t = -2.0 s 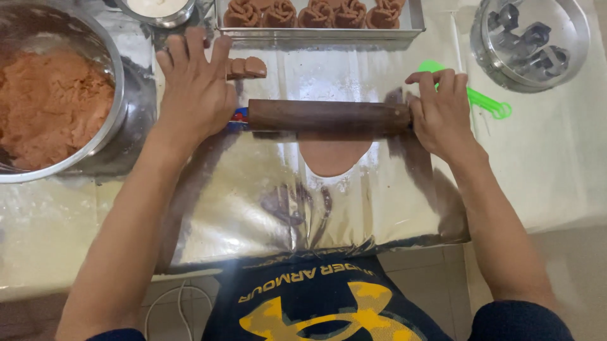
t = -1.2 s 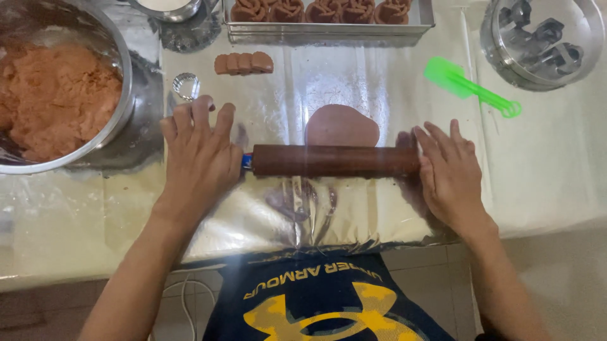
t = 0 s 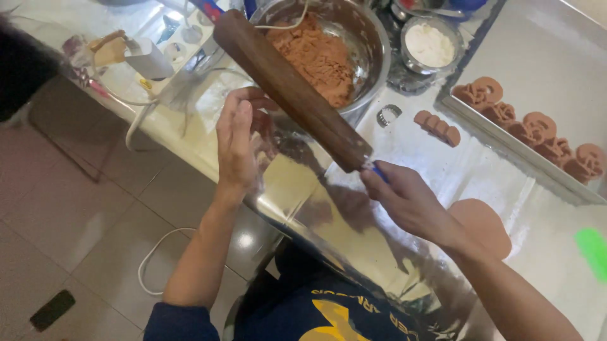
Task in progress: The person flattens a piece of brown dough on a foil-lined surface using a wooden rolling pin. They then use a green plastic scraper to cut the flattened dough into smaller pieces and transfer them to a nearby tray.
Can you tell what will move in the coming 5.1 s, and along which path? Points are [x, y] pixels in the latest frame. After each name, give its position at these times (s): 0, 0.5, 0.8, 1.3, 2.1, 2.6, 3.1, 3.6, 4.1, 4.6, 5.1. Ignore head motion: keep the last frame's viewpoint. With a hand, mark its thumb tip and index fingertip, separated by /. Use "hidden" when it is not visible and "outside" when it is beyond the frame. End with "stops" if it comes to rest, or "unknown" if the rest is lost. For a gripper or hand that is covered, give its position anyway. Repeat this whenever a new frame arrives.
wooden rolling pin with blue floral handles: [292, 89] [190, 54] [177, 42] [166, 30] [344, 130] stops
small metal cookie cutter: [389, 116] [389, 116] [389, 116] [389, 116] [389, 116] [389, 116] [425, 160] [464, 206] [474, 211] [483, 209] [491, 210]
left hand: [242, 99]/[262, 91] [205, 76]/[195, 58] [189, 73]/[191, 66] [184, 64]/[187, 65] [190, 93]/[205, 91] [370, 179]/[371, 170] [391, 125]/[395, 117] [472, 210]/[504, 197] [466, 217]/[495, 200] [472, 209]/[489, 200] [485, 202]/[489, 197]
right hand: [366, 170]/[374, 195] [268, 130]/[286, 144] [247, 122]/[265, 131] [228, 104]/[239, 103] [278, 127]/[290, 120] [470, 178]/[464, 180] [548, 219]/[542, 222] [482, 225]/[487, 208] [475, 223]/[485, 212] [477, 223]/[488, 205] [543, 220]/[553, 221]

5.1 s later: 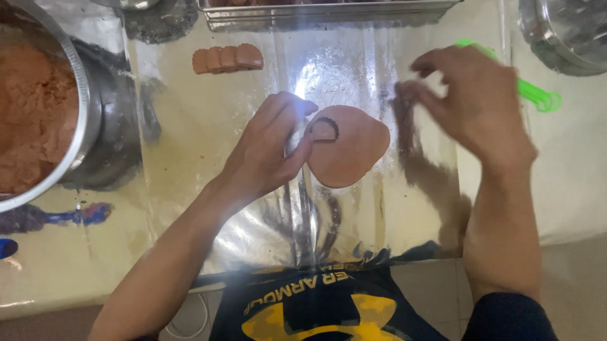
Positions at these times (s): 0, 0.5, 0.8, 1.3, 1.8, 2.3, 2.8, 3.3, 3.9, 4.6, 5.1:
small metal cookie cutter: [324, 131] [324, 131] [324, 131] hidden hidden hidden [331, 136] [331, 135] [333, 136] [361, 128] [367, 126]
green plastic scraper: [524, 88] [499, 62] [412, 101] [365, 134] [365, 135] [364, 134] [428, 70] [423, 70] [428, 66] [439, 64] [433, 81]
left hand: [313, 128]/[311, 120] [290, 110]/[300, 104] [297, 89]/[308, 82] [351, 72]/[365, 60] [347, 80]/[371, 36] [353, 67]/[373, 31] [320, 144]/[334, 134] [314, 132]/[335, 127] [319, 139]/[320, 135] [345, 129]/[362, 118] [347, 100]/[358, 82]
right hand: [400, 82]/[414, 71] [504, 74]/[520, 73] [417, 98]/[430, 118] [366, 122]/[391, 136] [364, 123]/[386, 120] [362, 123]/[384, 113] [432, 65]/[446, 72] [426, 64]/[439, 73] [431, 63]/[443, 71] [441, 61]/[454, 68] [432, 75]/[450, 97]

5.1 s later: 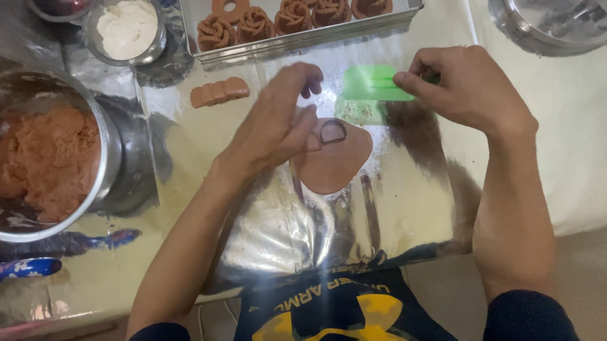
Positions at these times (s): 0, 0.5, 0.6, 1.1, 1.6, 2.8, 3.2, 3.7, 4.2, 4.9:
small metal cookie cutter: [332, 132] hidden hidden hidden hidden [336, 132] [336, 129] [351, 138] [363, 145] hidden
green plastic scraper: [391, 83] [365, 129] [366, 131] [367, 131] [364, 130] [401, 63] [401, 63] [404, 65] [403, 74] [393, 140]
left hand: [310, 111]/[318, 94] [350, 79]/[367, 65] [361, 80]/[368, 71] [357, 78]/[365, 45] [365, 71]/[358, 38] [324, 139]/[333, 127] [335, 133]/[331, 115] [361, 148]/[371, 135] [363, 153]/[376, 130] [377, 91]/[392, 69]
right hand: [398, 77]/[421, 95] [372, 118]/[388, 126] [366, 120]/[390, 128] [366, 121]/[394, 123] [362, 120]/[390, 122] [409, 56]/[432, 82] [411, 57]/[431, 83] [414, 60]/[435, 83] [412, 67]/[438, 92] [399, 129]/[421, 135]

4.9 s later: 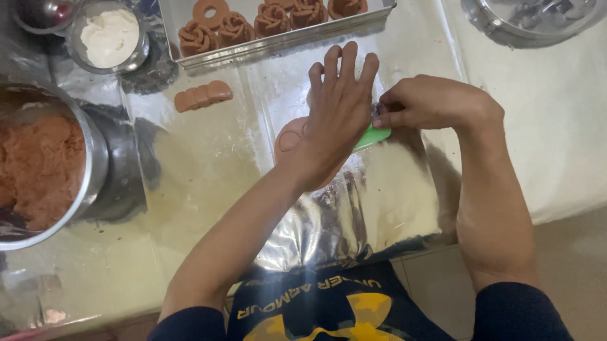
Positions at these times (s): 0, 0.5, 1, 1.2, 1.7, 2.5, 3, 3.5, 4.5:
small metal cookie cutter: hidden hidden hidden [343, 141] [333, 139] [314, 136] [282, 162] [286, 163] hidden
green plastic scraper: [374, 134] [374, 134] [375, 122] [393, 99] [395, 86] [395, 84] [352, 126] [350, 126] [327, 158]
left hand: [355, 87]/[368, 65] [359, 90]/[365, 51] [363, 69]/[359, 60] [340, 106]/[336, 108] [340, 137]/[326, 154] [311, 144]/[307, 140] [280, 170]/[285, 174] [276, 170]/[271, 165] [319, 126]/[318, 75]
right hand: [379, 124]/[402, 129] [378, 124]/[403, 132] [381, 114]/[412, 119] [401, 94]/[429, 111] [403, 79]/[436, 97] [404, 79]/[433, 99] [360, 120]/[376, 129] [359, 119]/[378, 127] [326, 148]/[353, 167]

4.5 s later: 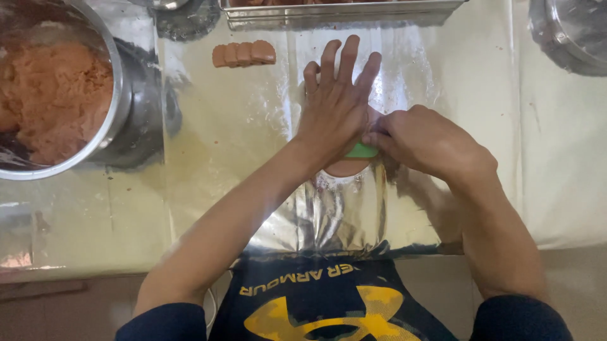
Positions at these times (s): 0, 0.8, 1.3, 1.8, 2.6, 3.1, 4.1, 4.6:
small metal cookie cutter: hidden hidden [329, 145] [328, 144] [331, 142] [356, 138] stops
green plastic scraper: [363, 148] [366, 133] [412, 87] [411, 86] [415, 85] [419, 85] stops
left hand: [360, 113]/[375, 58] [349, 69]/[350, 50] [326, 150]/[327, 148] [317, 147]/[312, 153] [319, 143]/[316, 147] [349, 143]/[348, 142] [346, 156]/[362, 116] [352, 148]/[366, 117]
right hand: [367, 137]/[389, 162] [371, 129]/[404, 148] [426, 83]/[456, 117] [427, 82]/[454, 116] [431, 80]/[452, 113] [433, 80]/[461, 115] [436, 80]/[463, 115] [436, 81]/[474, 113]

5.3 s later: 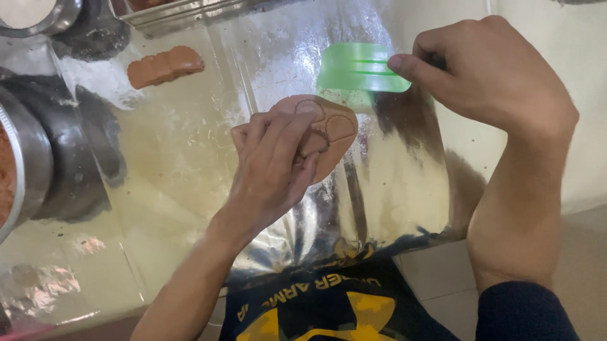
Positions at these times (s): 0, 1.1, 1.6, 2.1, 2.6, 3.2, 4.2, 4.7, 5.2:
green plastic scraper: [381, 67] [381, 68] [386, 67] [378, 82] [351, 129] [357, 135] [355, 135] [384, 60] [382, 60]
left hand: [312, 152]/[316, 118] [311, 153]/[314, 115] [297, 142]/[296, 110] [279, 121]/[279, 102] [300, 87]/[313, 62] [345, 88]/[354, 26] [351, 60]/[348, 6] [334, 143]/[321, 138] [312, 149]/[308, 150]
right hand: [395, 57]/[445, 90] [396, 58]/[443, 90] [397, 56]/[450, 90] [384, 70]/[443, 101] [363, 118]/[406, 132] [359, 121]/[393, 130] [355, 121]/[390, 128] [397, 51]/[440, 89] [396, 50]/[450, 83]

